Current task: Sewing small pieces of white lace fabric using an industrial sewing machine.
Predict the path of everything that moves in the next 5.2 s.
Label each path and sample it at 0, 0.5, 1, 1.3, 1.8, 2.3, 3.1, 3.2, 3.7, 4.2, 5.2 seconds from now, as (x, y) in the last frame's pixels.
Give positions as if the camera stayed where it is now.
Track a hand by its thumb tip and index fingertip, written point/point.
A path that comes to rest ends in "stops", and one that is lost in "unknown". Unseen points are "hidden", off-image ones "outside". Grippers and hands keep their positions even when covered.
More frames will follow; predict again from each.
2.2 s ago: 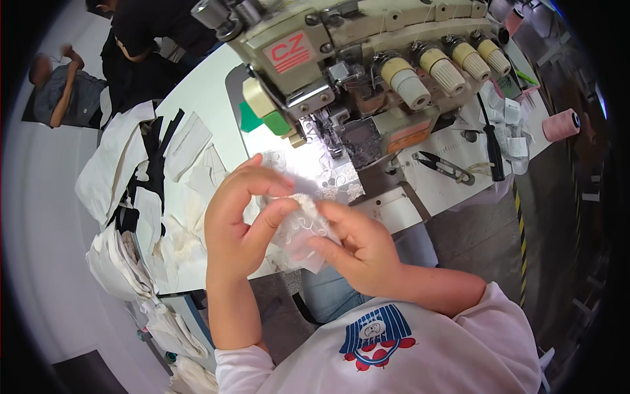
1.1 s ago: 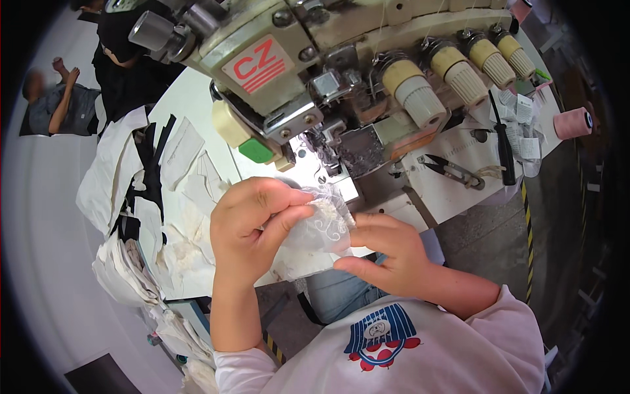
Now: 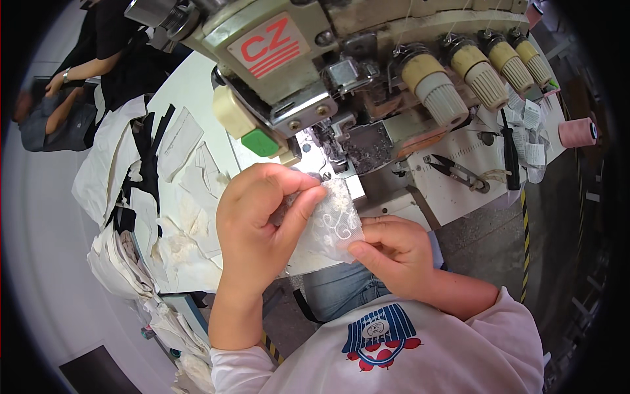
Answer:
white embroidered lace piece: (331, 221) (337, 220) (335, 200) (336, 193) (335, 187) (309, 190) (311, 191) (313, 190) (311, 190) stops
left hand: (316, 192)/(308, 189) (315, 213)/(326, 186) (336, 221)/(333, 187) (336, 217)/(331, 178) (332, 221)/(327, 178) (335, 228)/(335, 227) (341, 241)/(339, 216) (336, 244)/(338, 217) (327, 239)/(342, 212) (329, 222)/(341, 203) (340, 227)/(346, 184)
right hand: (347, 248)/(351, 247) (348, 247)/(353, 242) (350, 241)/(358, 197) (351, 231)/(359, 185) (369, 214)/(380, 200) (380, 206)/(375, 188) (352, 231)/(337, 233) (349, 231)/(335, 233) (348, 235)/(335, 236) (366, 241)/(356, 226) (382, 231)/(367, 211)

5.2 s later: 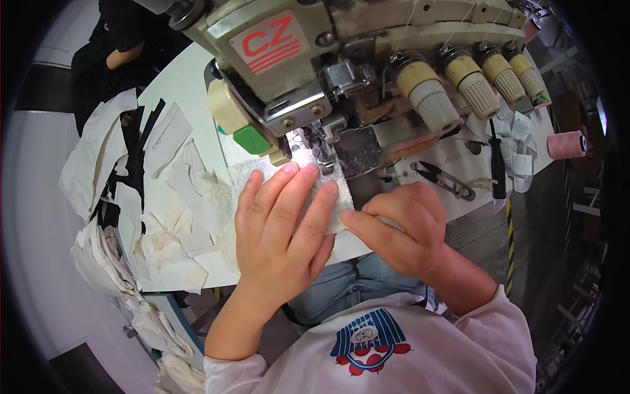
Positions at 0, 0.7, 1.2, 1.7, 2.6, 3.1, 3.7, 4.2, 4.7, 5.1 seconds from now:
white embroidered lace piece: (295, 187) (306, 180) (297, 161) (293, 155) (272, 192) (286, 227) (312, 200) (306, 200) (292, 191) (292, 191)
left hand: (325, 229)/(333, 187) (318, 224)/(327, 179) (308, 215)/(326, 195) (303, 214)/(323, 193) (275, 185)/(277, 159) (274, 199)/(257, 147) (312, 247)/(309, 208) (314, 241)/(302, 197) (167, 267)/(159, 255) (197, 272)/(191, 267)
right hand: (367, 235)/(353, 214) (364, 225)/(351, 203) (360, 208)/(346, 188) (358, 220)/(348, 194) (325, 263)/(329, 239) (310, 251)/(305, 235) (327, 235)/(317, 228) (332, 234)/(320, 227) (340, 278)/(333, 270) (335, 286)/(325, 277)

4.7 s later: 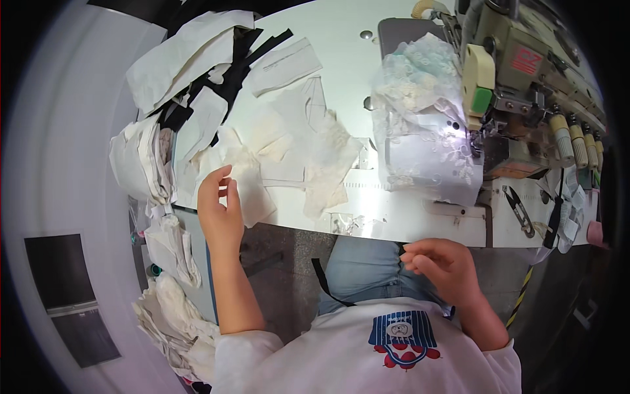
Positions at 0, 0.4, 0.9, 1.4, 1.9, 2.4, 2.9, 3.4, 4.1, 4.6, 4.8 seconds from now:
white floral lace piece: (246, 187) (245, 181) (244, 197) (237, 185) (206, 167) (163, 147) (257, 211) (362, 217) (431, 162) (422, 176) (420, 180)
left hand: (235, 185)/(231, 169) (256, 204)/(250, 197) (233, 198)/(233, 196) (216, 181)/(219, 181) (160, 161)/(165, 157) (132, 130)/(132, 125) (200, 148)/(216, 141) (348, 198)/(360, 157) (417, 130)/(410, 113) (409, 145)/(406, 126) (404, 148)/(406, 133)
right hand: (413, 260)/(406, 250) (403, 266)/(396, 255) (392, 273)/(385, 261) (350, 274)/(344, 259) (270, 230)/(256, 201) (268, 214)/(259, 190) (303, 224)/(285, 180) (393, 234)/(382, 201) (449, 200)/(460, 198) (435, 221)/(439, 219) (435, 226)/(438, 224)

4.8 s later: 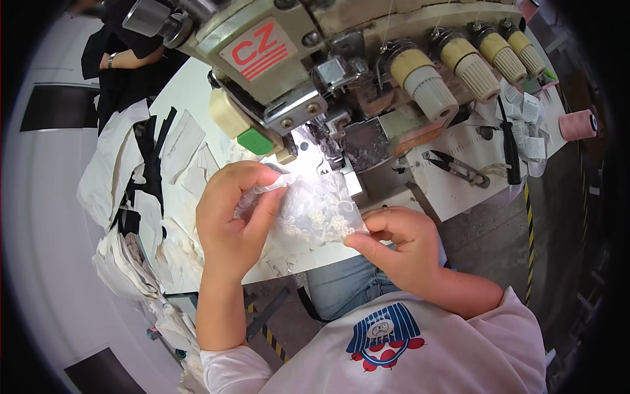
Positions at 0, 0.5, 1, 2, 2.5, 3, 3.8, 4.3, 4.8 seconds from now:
white floral lace piece: (313, 207) (322, 208) (336, 214) (335, 194) (317, 187) (310, 186) (309, 189) (311, 185) (300, 176)
left hand: (277, 190)/(268, 179) (292, 203)/(303, 184) (311, 227)/(327, 197) (318, 214)/(325, 176) (328, 230)/(333, 218) (322, 232)/(332, 213) (331, 225)/(342, 215) (327, 220)/(340, 211) (338, 226)/(340, 210)
right hand: (350, 243)/(355, 237) (348, 243)/(355, 238) (347, 240)/(358, 236) (353, 231)/(362, 216) (361, 233)/(368, 210) (348, 224)/(347, 201) (355, 235)/(350, 232) (364, 222)/(375, 214) (372, 223)/(363, 216)

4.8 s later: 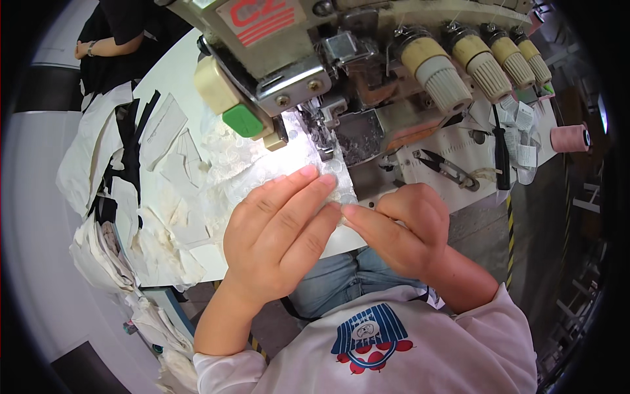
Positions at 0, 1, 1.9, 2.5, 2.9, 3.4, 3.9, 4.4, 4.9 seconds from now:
white floral lace piece: (285, 165) (288, 149) (286, 145) (259, 151) (270, 158) (259, 146) (264, 148) (270, 152) (252, 153)
chain of white lace pieces: hidden hidden hidden (205, 76) (205, 76) (211, 93) (212, 107) (214, 94) (213, 90)
left hand: (324, 222)/(327, 204) (311, 201)/(322, 178) (294, 178)/(308, 156) (290, 155)/(275, 120) (300, 183)/(273, 127) (316, 215)/(280, 154) (322, 214)/(284, 153) (252, 160)/(244, 122) (187, 234)/(180, 218)
right hand: (359, 220)/(351, 212) (359, 201)/(347, 180) (355, 207)/(350, 177) (347, 235)/(333, 220) (342, 237)/(325, 225) (342, 232)/(328, 224) (345, 229)/(333, 221) (342, 230)/(328, 223) (347, 225)/(333, 218)

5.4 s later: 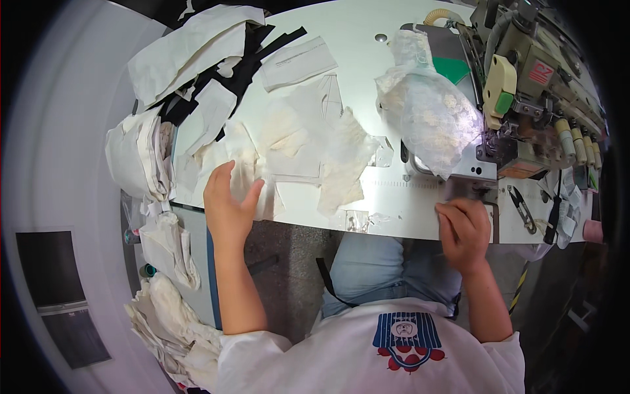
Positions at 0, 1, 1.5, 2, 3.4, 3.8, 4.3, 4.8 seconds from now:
sheer white lace piece: (251, 177) (228, 175) (179, 179) (252, 171) (263, 180) (263, 180) hidden hidden
sheer white lace piece: hidden hidden (233, 154) hidden (203, 160) (177, 136) (281, 172) (359, 142)
left hand: (253, 181)/(240, 169) (197, 162)/(185, 145) (138, 168)/(139, 148) (211, 150)/(212, 140) (169, 148)/(169, 151) (124, 137)/(133, 127) (194, 131)/(234, 113) (285, 179)/(280, 120)
right hand: (443, 217)/(442, 208) (444, 213)/(442, 205) (437, 219)/(436, 209) (426, 236)/(424, 228) (419, 236)/(417, 227) (418, 236)/(416, 227) (383, 258)/(392, 198) (361, 150)/(343, 143)

